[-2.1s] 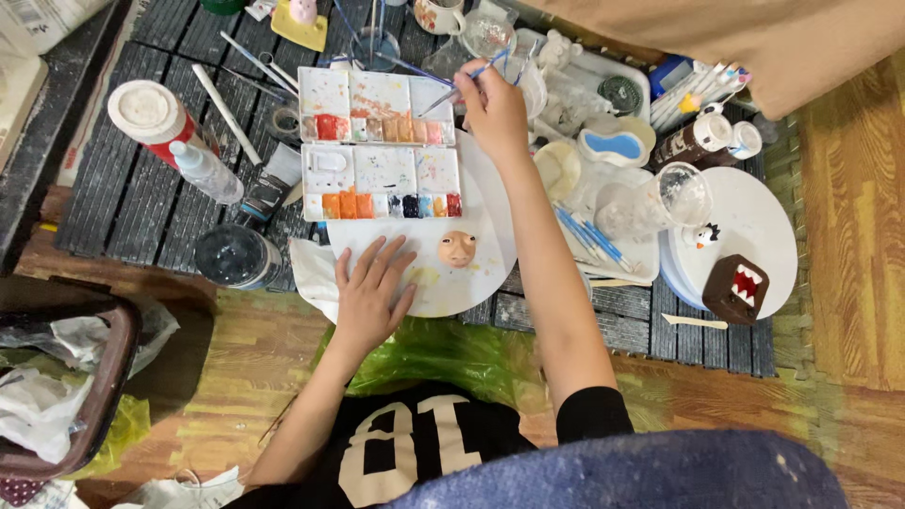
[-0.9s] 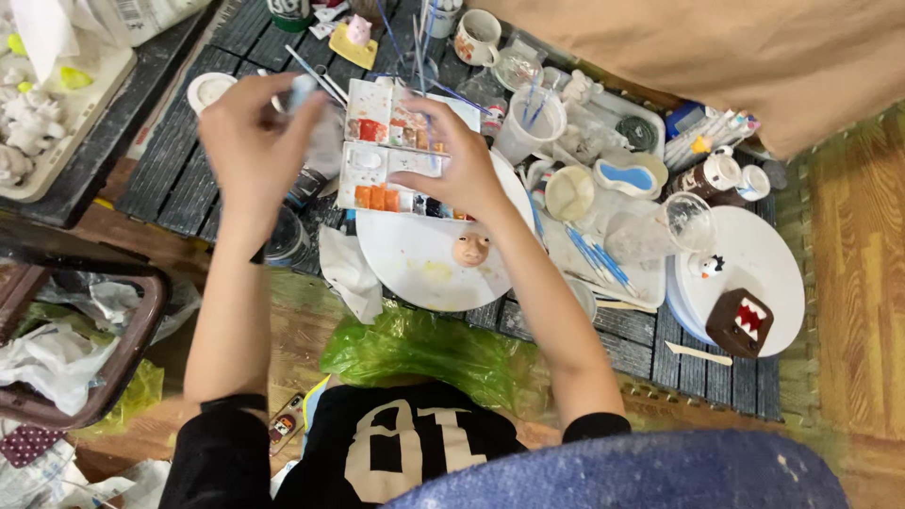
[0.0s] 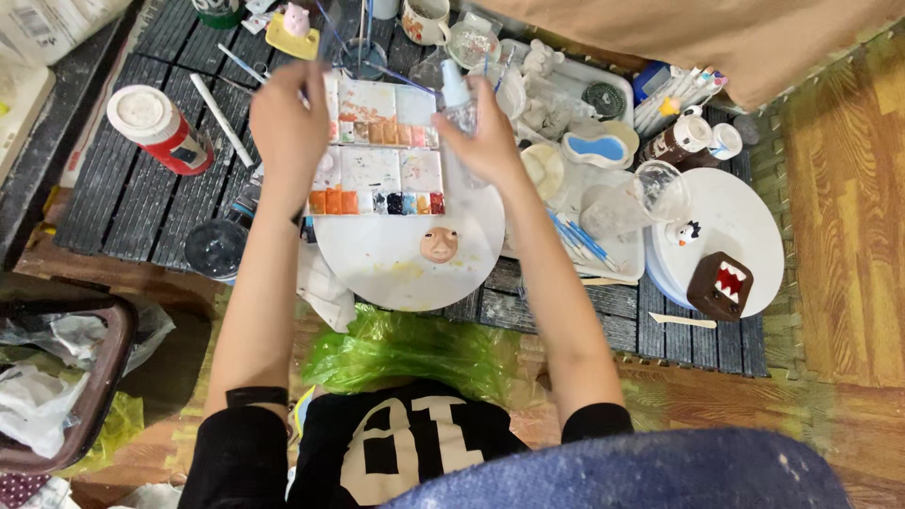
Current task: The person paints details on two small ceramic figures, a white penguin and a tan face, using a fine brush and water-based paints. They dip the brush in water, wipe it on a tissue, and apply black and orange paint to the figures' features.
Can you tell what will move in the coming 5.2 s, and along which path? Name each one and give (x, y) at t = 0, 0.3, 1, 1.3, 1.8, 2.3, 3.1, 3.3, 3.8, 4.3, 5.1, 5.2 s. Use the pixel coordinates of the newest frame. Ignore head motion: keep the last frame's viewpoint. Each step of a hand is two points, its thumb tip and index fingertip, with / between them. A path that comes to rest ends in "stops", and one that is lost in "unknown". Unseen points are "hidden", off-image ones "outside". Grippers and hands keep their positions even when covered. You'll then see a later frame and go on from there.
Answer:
small clear spray bottle: (458, 102) (441, 127) (425, 122) (424, 125) (421, 128) (408, 136) (217, 121) (216, 151) (194, 166) stops
fine blue paintbrush: (318, 57) (362, 146) (350, 153) (354, 156) (353, 153) (355, 152) (141, 221) (158, 227) (256, 214) (413, 142) (415, 98) (414, 98)
left hand: (319, 73)/(324, 81) (355, 158)/(354, 152) (347, 166)/(349, 153) (351, 168)/(352, 152) (350, 164)/(353, 151) (352, 166)/(353, 159) (145, 247)/(152, 239) (160, 251)/(162, 242) (245, 200)/(246, 193) (355, 152)/(366, 153) (367, 227)/(360, 211) (368, 228)/(361, 211)
right hand: (437, 122)/(464, 83) (438, 146)/(422, 83) (416, 136)/(412, 89) (413, 136)/(404, 84) (414, 146)/(398, 108) (419, 160)/(390, 114) (217, 148)/(202, 70) (210, 174)/(194, 128) (283, 206)/(265, 189) (396, 131)/(393, 126) (416, 84)/(420, 81) (416, 82)/(420, 81)

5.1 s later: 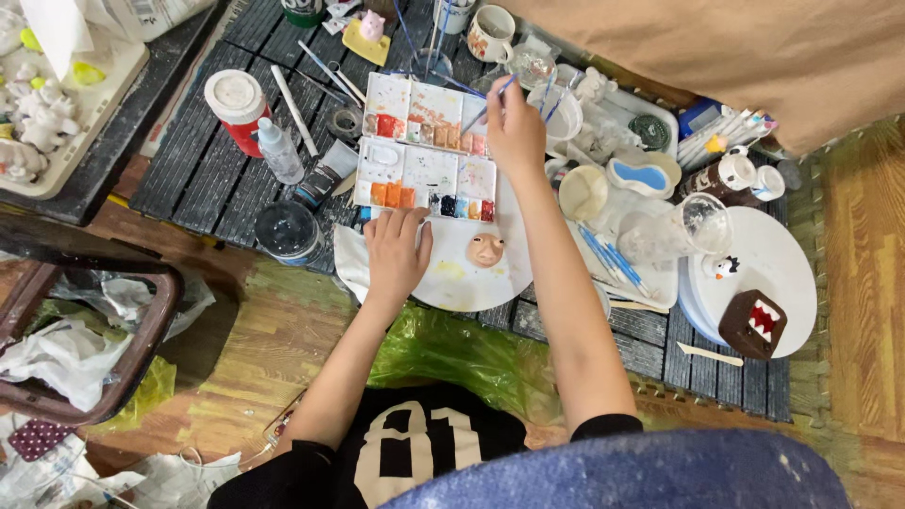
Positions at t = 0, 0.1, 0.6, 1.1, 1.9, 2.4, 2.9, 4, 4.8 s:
fine blue paintbrush: (488, 106) (487, 106) (487, 103) (489, 101) (461, 94) (468, 95) (470, 95) (564, 184) (545, 290)
right hand: (492, 93)/(495, 91) (492, 92)/(495, 90) (493, 87)/(496, 87) (495, 86)/(498, 85) (457, 82)/(465, 75) (465, 83)/(471, 76) (468, 87)/(474, 79) (599, 172)/(583, 174) (532, 281)/(538, 273)

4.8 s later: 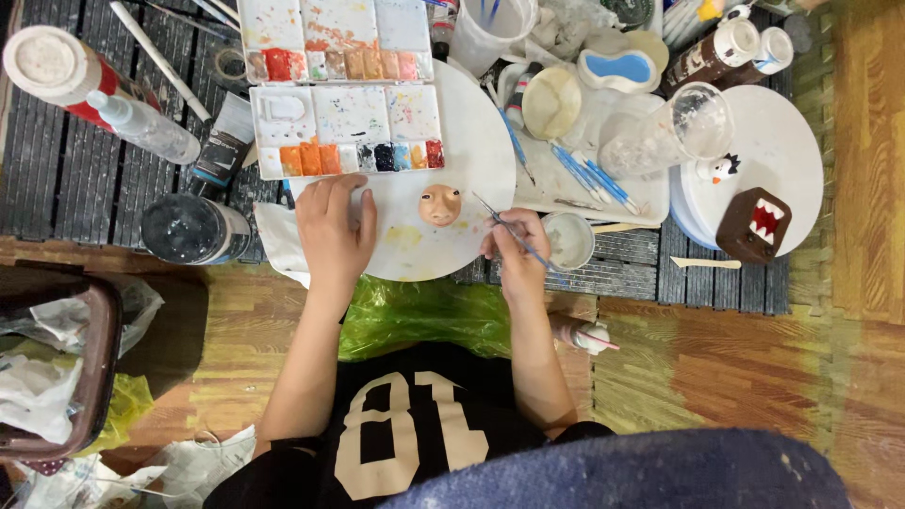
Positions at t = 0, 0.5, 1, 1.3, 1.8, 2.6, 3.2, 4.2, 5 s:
fine blue paintbrush: (515, 235) (528, 231) (529, 221) (529, 223) (516, 230) (508, 230) (508, 231) (515, 220) (515, 213)
tan ceramic face figure: (440, 205) (440, 205) (440, 205) (437, 203) (429, 207) (429, 209) (430, 209) (413, 199) (413, 201)
left hand: (366, 194)/(360, 181) (363, 194)/(357, 181) (397, 209)/(385, 186) (446, 240)/(425, 180) (441, 229)/(420, 178) (441, 229)/(417, 185) (441, 229)/(417, 186) (434, 219)/(390, 171) (432, 231)/(383, 176)
right hand: (499, 227)/(505, 216) (509, 228)/(512, 223) (513, 215)/(512, 209) (502, 216)/(505, 210) (481, 225)/(489, 220) (467, 224)/(475, 220) (468, 226)/(476, 220) (479, 212)/(483, 208) (469, 213)/(478, 205)

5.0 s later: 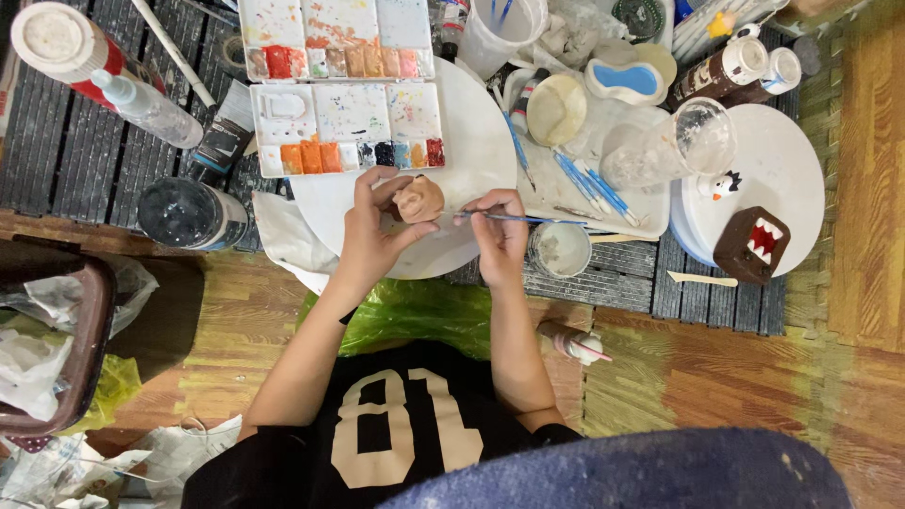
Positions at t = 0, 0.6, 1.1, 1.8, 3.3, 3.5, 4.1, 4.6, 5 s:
fine blue paintbrush: (520, 218) (532, 179) (407, 26) (386, 0) (493, 81) (449, 52) (409, 50) (421, 51) (423, 46)
tan ceramic face figure: (419, 199) (427, 211) (432, 221) (431, 221) (391, 199) stops
left hand: (436, 230)/(392, 172) (444, 237)/(404, 178) (443, 244)/(412, 188) (442, 246)/(412, 185) (414, 218)/(358, 181) (414, 218)/(359, 181) (413, 217)/(361, 184) (416, 214)/(366, 192) (415, 213)/(363, 195)
right hand: (474, 214)/(485, 207) (521, 168)/(528, 169) (387, 49)/(394, 45) (375, 43)/(385, 35) (457, 79)/(453, 76) (418, 59)/(421, 56) (387, 58)/(388, 54) (399, 58)/(398, 54) (399, 57)/(398, 55)

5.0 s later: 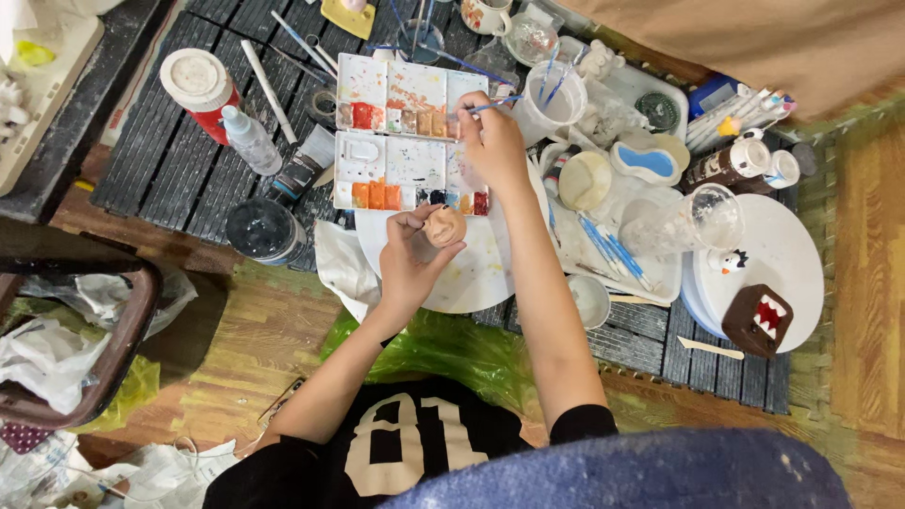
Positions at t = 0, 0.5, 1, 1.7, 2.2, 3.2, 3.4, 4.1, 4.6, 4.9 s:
fine blue paintbrush: (484, 107) (477, 100) (466, 93) (487, 77) (473, 97) (476, 83) (479, 85) (484, 97) (502, 115) (520, 178)
right hand: (462, 114)/(461, 112) (461, 104)/(463, 103) (447, 102)/(450, 103) (469, 85)/(470, 90) (457, 106)/(458, 106) (458, 93)/(461, 92) (462, 93)/(466, 93) (463, 102)/(465, 102) (486, 115)/(480, 109) (499, 178)/(497, 176)

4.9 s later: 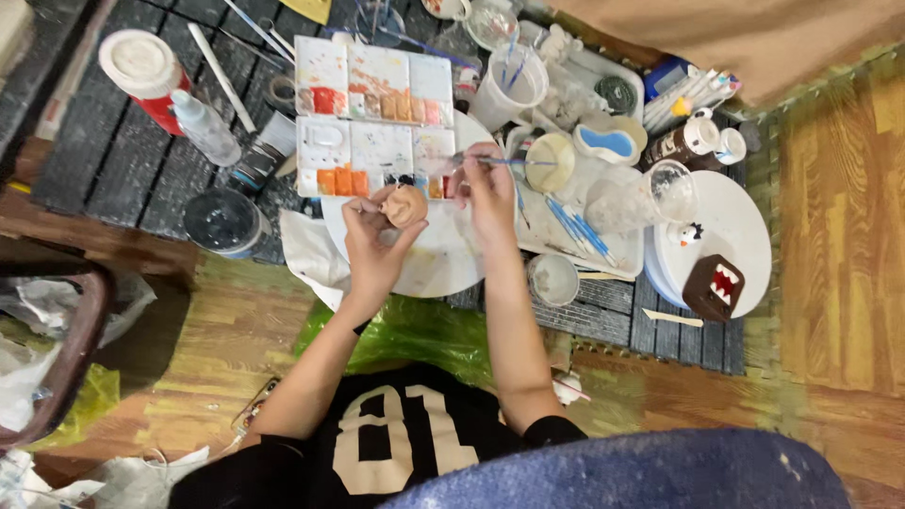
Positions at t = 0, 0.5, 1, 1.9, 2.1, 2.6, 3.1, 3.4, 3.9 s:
fine blue paintbrush: (492, 160) (506, 229) (494, 222) (493, 219) (500, 205) (490, 205) (504, 206) (530, 214) (528, 232)
tan ceramic face figure: (404, 206) (409, 207) (409, 209) (418, 211) stops
left hand: (422, 224)/(378, 211) (428, 223)/(384, 201) (427, 226)/(387, 195) (428, 235)/(379, 171) (427, 238)/(381, 171) (428, 238)/(383, 171) (427, 237)/(383, 172) (428, 236)/(379, 172) (437, 229)/(368, 171)
right hand: (471, 159)/(469, 158) (473, 218)/(473, 215) (461, 218)/(464, 214) (465, 214)/(460, 215) (458, 203)/(451, 207) (447, 202)/(440, 208) (461, 199)/(452, 202) (521, 205)/(511, 202) (494, 220)/(493, 216)

